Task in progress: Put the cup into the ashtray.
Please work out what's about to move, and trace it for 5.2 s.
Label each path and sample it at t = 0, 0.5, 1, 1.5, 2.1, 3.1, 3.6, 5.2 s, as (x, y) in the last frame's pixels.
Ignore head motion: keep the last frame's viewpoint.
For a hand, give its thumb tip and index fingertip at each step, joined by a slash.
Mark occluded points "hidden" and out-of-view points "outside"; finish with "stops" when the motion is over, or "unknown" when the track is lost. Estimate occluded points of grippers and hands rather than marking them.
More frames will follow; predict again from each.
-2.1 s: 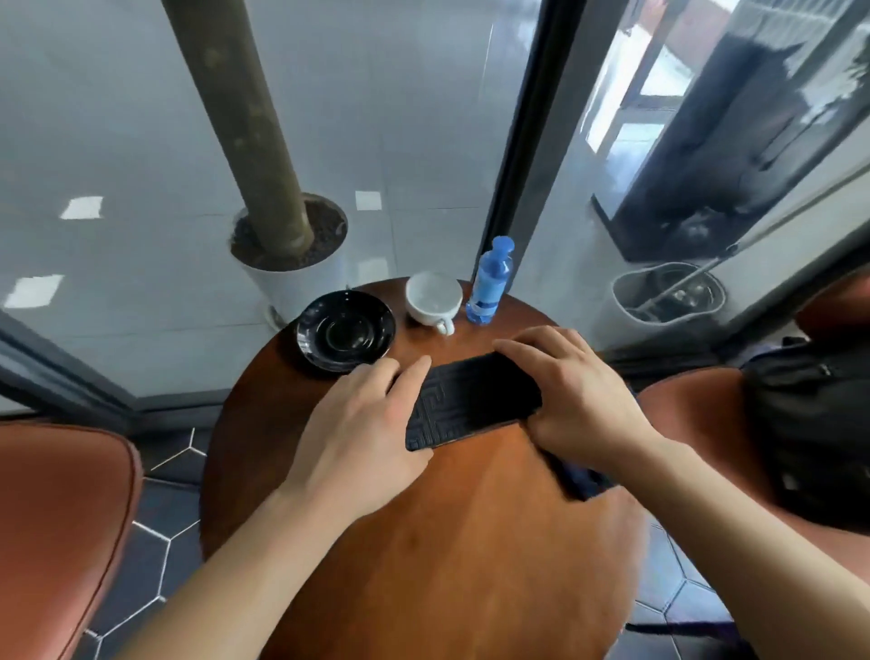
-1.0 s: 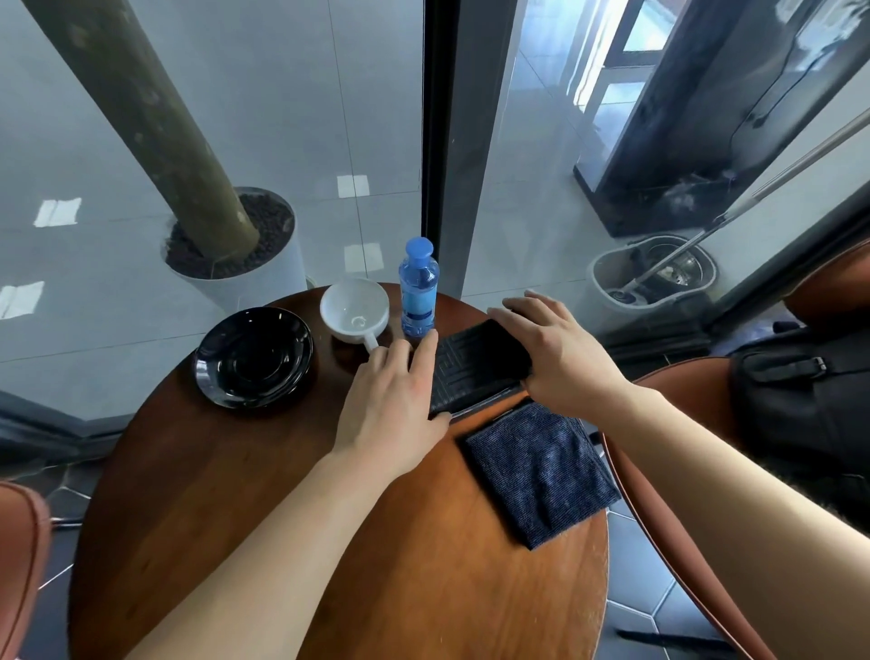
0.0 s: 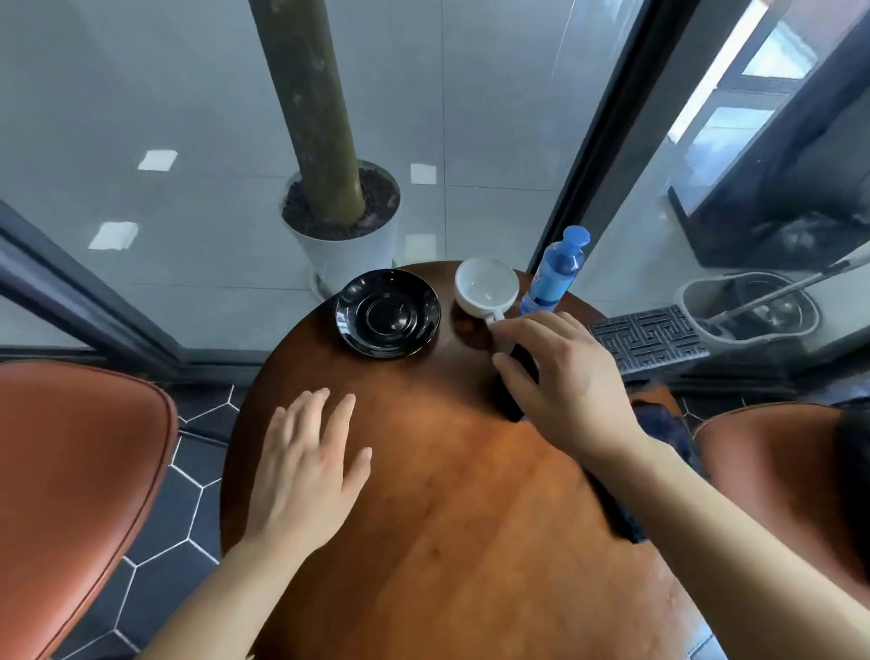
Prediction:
black saucer-shaped ashtray: (387, 313) (387, 313) (386, 315) (367, 410) (340, 431) (267, 468) (257, 471) (244, 497)
left hand: (362, 449)/(339, 408) (330, 507)/(304, 452) (329, 506)/(303, 452) (299, 496)/(291, 478) (288, 450)/(278, 439) (228, 500)/(231, 491) (223, 502)/(224, 493) (382, 597)/(378, 546)
right hand: (504, 357)/(497, 330) (420, 361)/(421, 368) (419, 343)/(430, 334) (417, 433)/(410, 432) (442, 445)/(444, 438) (437, 452)/(442, 434) (437, 451)/(442, 432) (447, 350)/(486, 329)

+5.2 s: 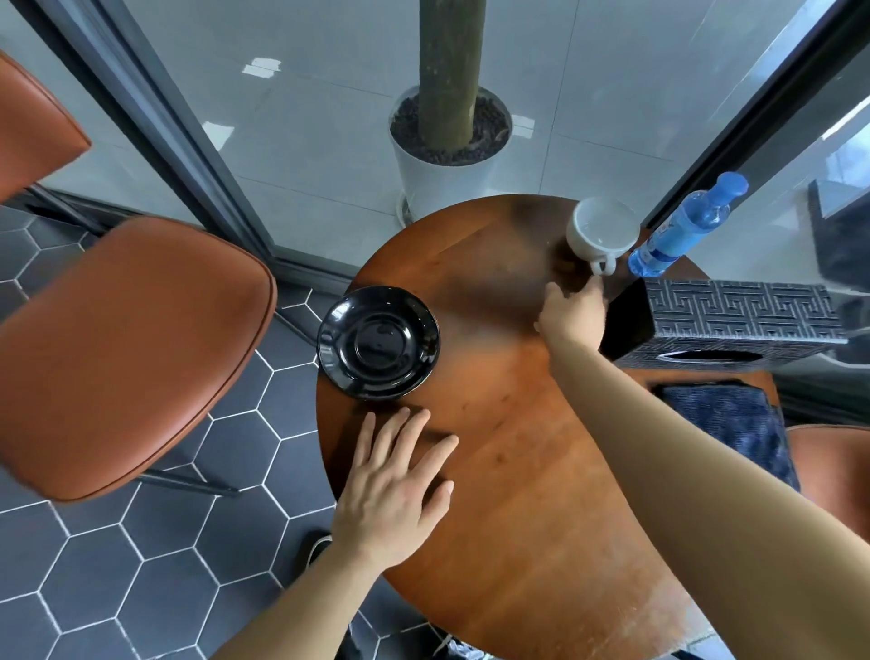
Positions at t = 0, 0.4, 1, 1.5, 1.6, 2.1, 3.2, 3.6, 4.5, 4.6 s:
white cup: (602, 230) (602, 230) (602, 230) (591, 217) (587, 222) (525, 240) (379, 322) (369, 334) (377, 336) (377, 337)
left hand: (444, 482)/(447, 440) (444, 483)/(445, 441) (444, 485)/(447, 442) (443, 484)/(446, 442) (443, 484)/(446, 442) (443, 484)/(446, 441) (436, 475)/(436, 436) (422, 471)/(426, 440) (405, 377)/(380, 392) (414, 366)/(387, 386)
right hand: (548, 282)/(590, 272) (569, 248)/(606, 256) (573, 250)/(604, 263) (580, 243)/(581, 246) (580, 243)/(571, 253) (530, 274)/(522, 292) (407, 354)/(410, 369) (396, 371)/(403, 389) (483, 413)/(510, 364) (482, 414)/(509, 365)

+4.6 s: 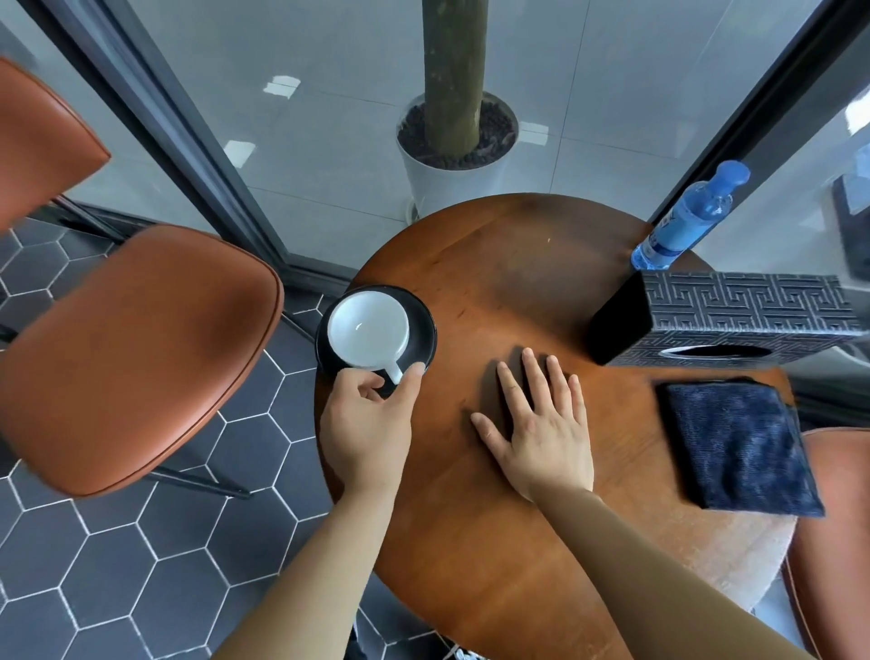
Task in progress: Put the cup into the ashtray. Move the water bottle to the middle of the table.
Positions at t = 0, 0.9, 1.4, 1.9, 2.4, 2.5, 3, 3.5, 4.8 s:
blue water bottle: (687, 218) (687, 218) (687, 218) (687, 218) (687, 218) (687, 218) (687, 218) (687, 218) (592, 197)
left hand: (407, 361)/(380, 382) (351, 386)/(350, 381) (350, 380)/(346, 376) (347, 378)/(343, 373) (339, 384)/(326, 371) (359, 410)/(349, 390) (502, 422)/(493, 379) (511, 426)/(496, 376) (503, 426)/(494, 380)
right hand: (478, 411)/(507, 363) (479, 409)/(508, 362) (480, 409)/(508, 362) (479, 409)/(508, 362) (480, 410)/(508, 363) (480, 409)/(508, 362) (552, 397)/(545, 378) (605, 292)/(595, 277) (610, 150)/(632, 153)

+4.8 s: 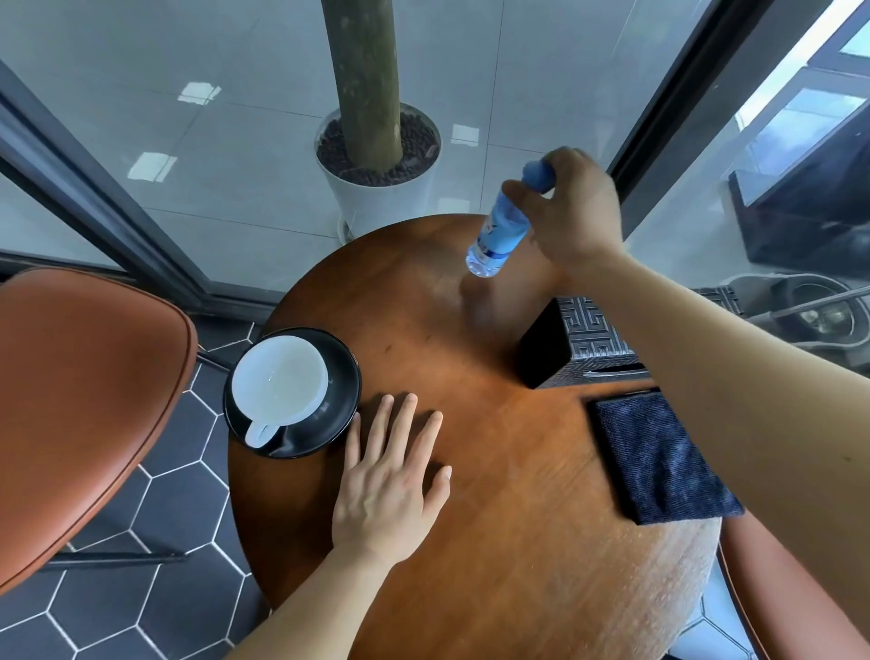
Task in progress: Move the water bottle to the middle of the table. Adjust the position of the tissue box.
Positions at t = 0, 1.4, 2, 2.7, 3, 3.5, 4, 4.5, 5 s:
black patterned tissue box: (605, 340) (605, 340) (605, 340) (605, 340) (605, 340) (647, 333) (547, 330) (541, 321) (544, 307)
blue water bottle: (504, 225) (419, 240) (426, 226) stops
left hand: (440, 466)/(427, 416) (443, 466)/(428, 415) (444, 465)/(428, 414) (468, 452)/(442, 398) (561, 372)/(526, 319) (566, 342)/(553, 319) (476, 298)/(473, 314) (483, 326)/(451, 282) (465, 346)/(480, 320)
right hand: (514, 178)/(538, 179) (399, 202)/(430, 190) (405, 185)/(442, 172) (630, 324)/(631, 310) (699, 356)/(741, 319) (714, 326)/(727, 317) (619, 316)/(624, 293) (603, 324)/(626, 295) (585, 351)/(602, 309)

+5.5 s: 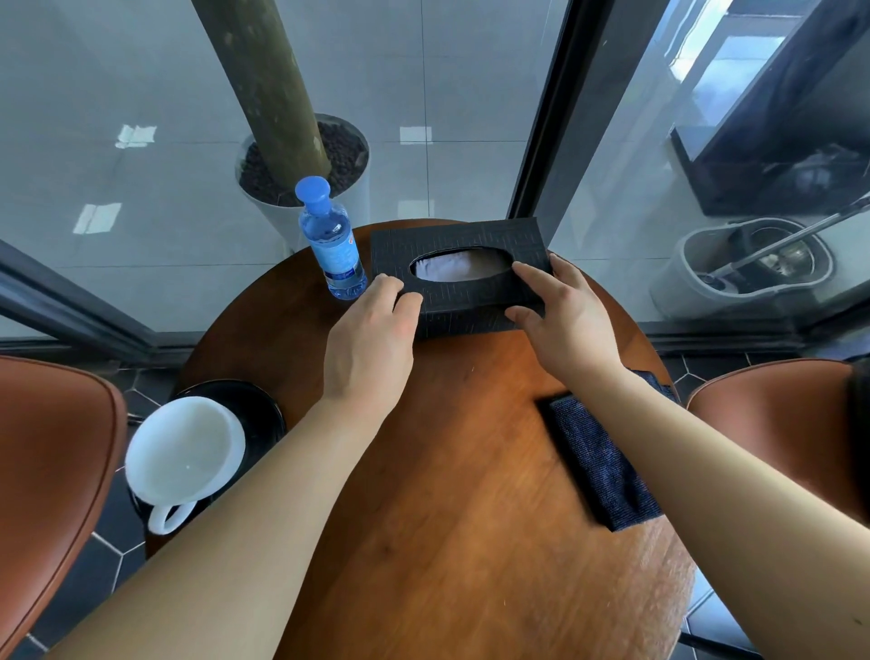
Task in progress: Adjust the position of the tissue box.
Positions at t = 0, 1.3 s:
black patterned tissue box: (459, 275) (443, 251)
left hand: (387, 336)/(398, 308) (372, 320)/(383, 303)
right hand: (513, 304)/(521, 257) (496, 285)/(503, 239)

